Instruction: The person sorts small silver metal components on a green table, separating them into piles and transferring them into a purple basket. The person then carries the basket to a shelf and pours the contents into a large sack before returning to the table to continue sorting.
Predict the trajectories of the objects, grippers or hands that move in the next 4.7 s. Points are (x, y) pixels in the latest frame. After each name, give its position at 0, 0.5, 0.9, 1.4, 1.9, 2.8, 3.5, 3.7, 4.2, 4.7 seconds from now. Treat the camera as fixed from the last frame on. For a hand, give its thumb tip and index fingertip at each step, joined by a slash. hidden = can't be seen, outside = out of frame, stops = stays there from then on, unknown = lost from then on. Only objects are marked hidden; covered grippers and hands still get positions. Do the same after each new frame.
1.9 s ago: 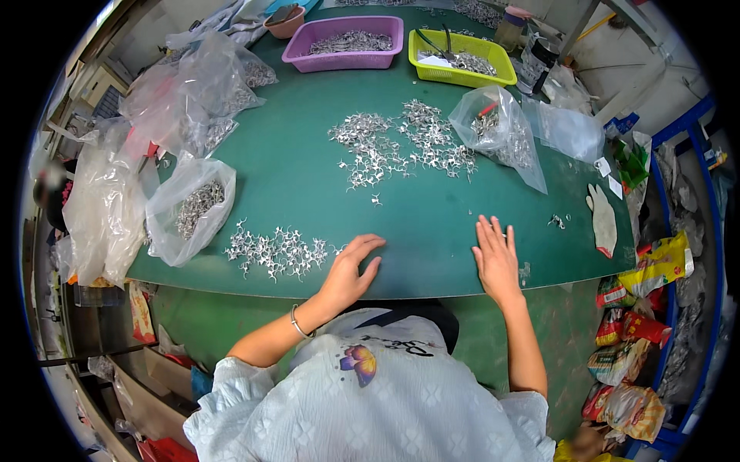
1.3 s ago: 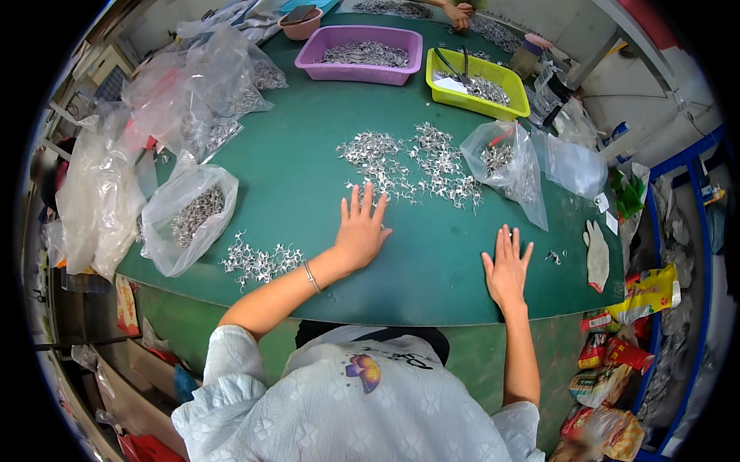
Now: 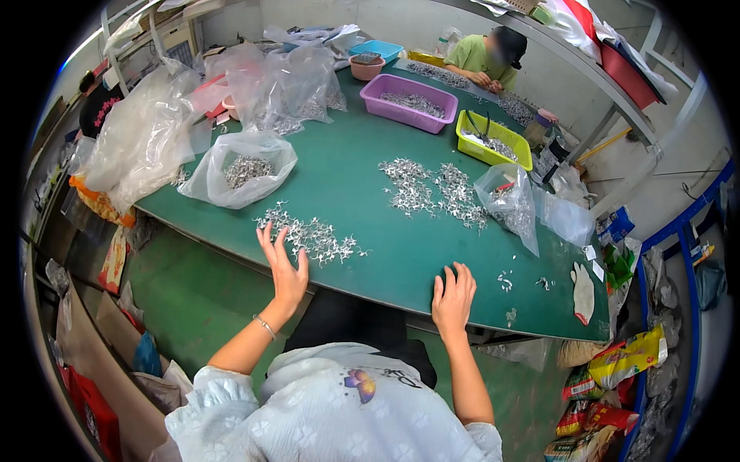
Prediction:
purple plastic basket: (409, 103) (409, 103) (409, 103) (409, 103) (409, 103) (409, 117) (393, 128) (390, 129) (408, 104) (555, 217)
batch of silver metal rings: (412, 104) (412, 104) (412, 104) (412, 104) (412, 104) (411, 120) (392, 143) (387, 143) (406, 107) (548, 218)
left hand: (302, 251)/(289, 228) (300, 233)/(280, 216) (298, 240)/(281, 219) (282, 255)/(263, 234) (300, 240)/(280, 225) (363, 118)/(356, 111) (340, 143)/(339, 136) (342, 132)/(340, 131) (348, 109)/(350, 112) (462, 187)/(463, 187)
right hand: (438, 281)/(449, 270) (444, 275)/(450, 269) (448, 274)/(457, 259) (425, 295)/(439, 275) (449, 291)/(449, 272) (441, 142)/(441, 149) (434, 160)/(435, 166) (434, 139)/(438, 143) (465, 146)/(468, 144) (581, 307)/(582, 303)

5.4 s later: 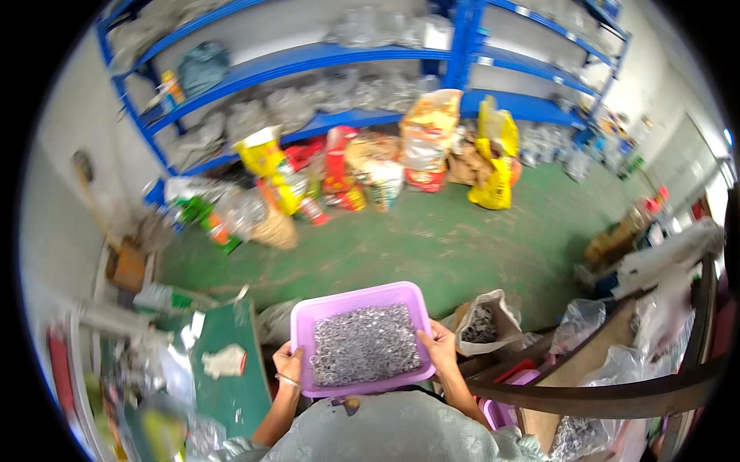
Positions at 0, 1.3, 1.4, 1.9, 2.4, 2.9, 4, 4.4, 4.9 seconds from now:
purple plastic basket: (362, 340) (578, 170) (582, 169) (617, 174) (633, 185) (636, 201) (627, 211) stops
batch of silver metal rings: (363, 344) (576, 171) (579, 170) (615, 173) (632, 184) (635, 200) (626, 209) stops
left hand: (303, 346)/(304, 339) (541, 170)/(542, 170) (545, 170)/(547, 171) (593, 178)/(594, 179) (615, 188)/(616, 190) (624, 201)/(625, 204) (619, 223)/(618, 227) (625, 217)/(625, 220) (625, 224)/(623, 227)
right hand: (418, 332)/(418, 319) (578, 219)/(580, 221) (582, 218)/(584, 220) (611, 217)/(614, 221) (624, 217)/(625, 222) (625, 218)/(626, 224) (617, 208)/(616, 212) (606, 205)/(603, 209) (612, 203)/(611, 206)

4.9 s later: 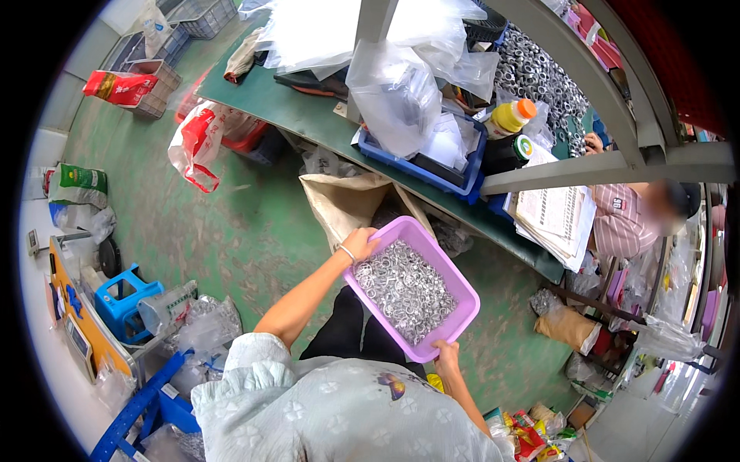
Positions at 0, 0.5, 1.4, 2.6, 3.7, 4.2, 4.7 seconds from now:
purple plastic basket: (412, 290) (413, 291) (414, 294) (422, 271) (419, 241) (418, 237) (415, 246)
large beige woven sack: (361, 208) (370, 216) (390, 231) (400, 243) (398, 238) (396, 237) (392, 240)
batch of silver metal rings: (404, 291) (407, 293) (410, 295) (406, 262) (403, 242) (403, 244) (396, 250)
left hand: (379, 240)/(378, 235) (345, 245)/(339, 249) (349, 284)/(348, 283) (367, 288)/(366, 282) (365, 278)/(358, 263) (366, 274)/(359, 264) (371, 271)/(355, 255)
right hand: (432, 343)/(433, 336) (429, 344)/(431, 338) (441, 338)/(440, 335) (444, 294)/(439, 294) (435, 243)/(438, 242) (427, 240)/(438, 231) (438, 240)/(440, 245)

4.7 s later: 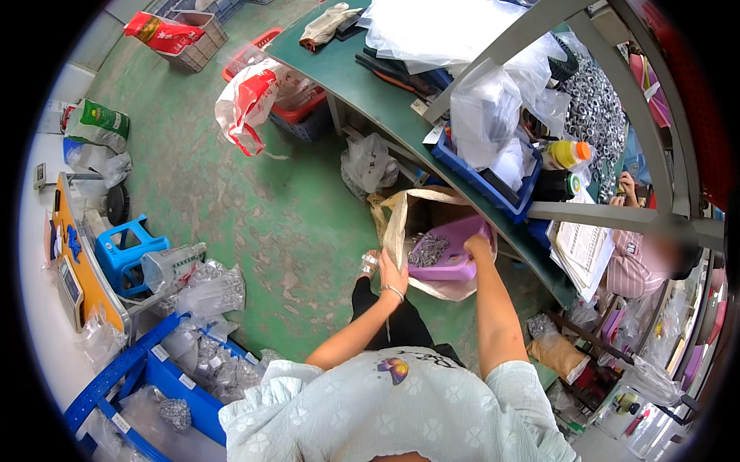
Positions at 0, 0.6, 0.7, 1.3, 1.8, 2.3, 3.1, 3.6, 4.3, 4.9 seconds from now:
purple plastic basket: (446, 249) (452, 250) (451, 249) (459, 256) (462, 261) (456, 265) (469, 290) (467, 316) (463, 279) (451, 274)
left hand: (405, 266)/(392, 247) (446, 273)/(451, 269) (446, 268)/(448, 264) (447, 257)/(447, 255) (444, 262)/(448, 254) (437, 283)/(445, 280) (434, 314)/(447, 313) (431, 345)/(441, 349) (406, 308)/(409, 289) (390, 278)/(386, 262)
right hand: (470, 247)/(469, 253) (469, 252)/(481, 247) (467, 243)/(481, 232) (453, 227)/(458, 237) (459, 235)/(462, 247) (458, 269)/(459, 281) (462, 311)/(463, 322) (443, 360)/(450, 356) (479, 305)/(476, 297) (477, 302)/(471, 294)

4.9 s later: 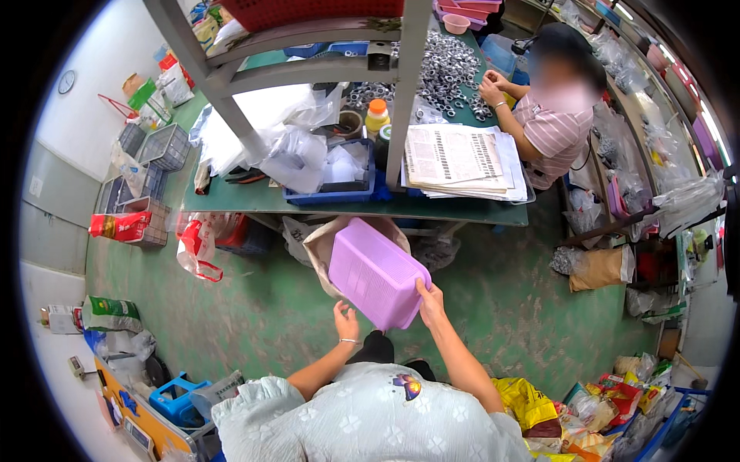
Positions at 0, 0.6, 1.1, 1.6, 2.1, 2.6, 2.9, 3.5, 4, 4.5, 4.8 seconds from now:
purple plastic basket: (378, 274) (527, 339) (602, 349) (637, 345) (664, 306) (681, 261) (684, 228) (683, 205) (682, 210) stops
left hand: (350, 309)/(340, 299) (437, 311)/(443, 315) (580, 307)/(573, 318) (624, 329)/(620, 327) (652, 297)/(650, 294) (671, 255)/(669, 254) (674, 224)/(672, 224) (675, 200)/(674, 200) (676, 203)/(674, 204) (675, 233)/(673, 235) (669, 233)/(666, 236)
right hand: (417, 280)/(412, 278) (514, 380)/(526, 377) (577, 390)/(582, 388) (622, 372)/(626, 370) (658, 334)/(664, 332) (679, 285)/(678, 284) (675, 270)/(674, 268) (677, 253)/(677, 251) (678, 248)/(678, 247) stops

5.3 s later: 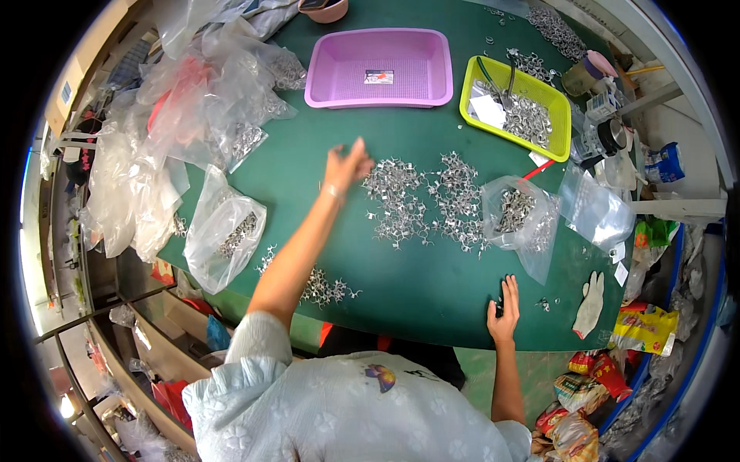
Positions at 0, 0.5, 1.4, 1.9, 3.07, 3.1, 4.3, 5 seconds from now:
purple plastic basket: (379, 69) (375, 60) (406, 399) (420, 397) (461, 406) (463, 408) (387, 61) (389, 69)
left hand: (358, 142)/(347, 147) (339, 80)/(342, 80) (373, 389)/(383, 371) (390, 390)/(400, 379) (438, 396)/(449, 386) (439, 397)/(450, 387) (352, 70)/(368, 76) (363, 103)/(362, 106)
right hand: (494, 300)/(504, 282) (497, 298)/(505, 280) (503, 289)/(506, 268) (497, 279)/(503, 259) (544, 417)/(554, 404) (552, 419)/(561, 407) (455, 262)/(458, 244) (466, 132)/(464, 125)

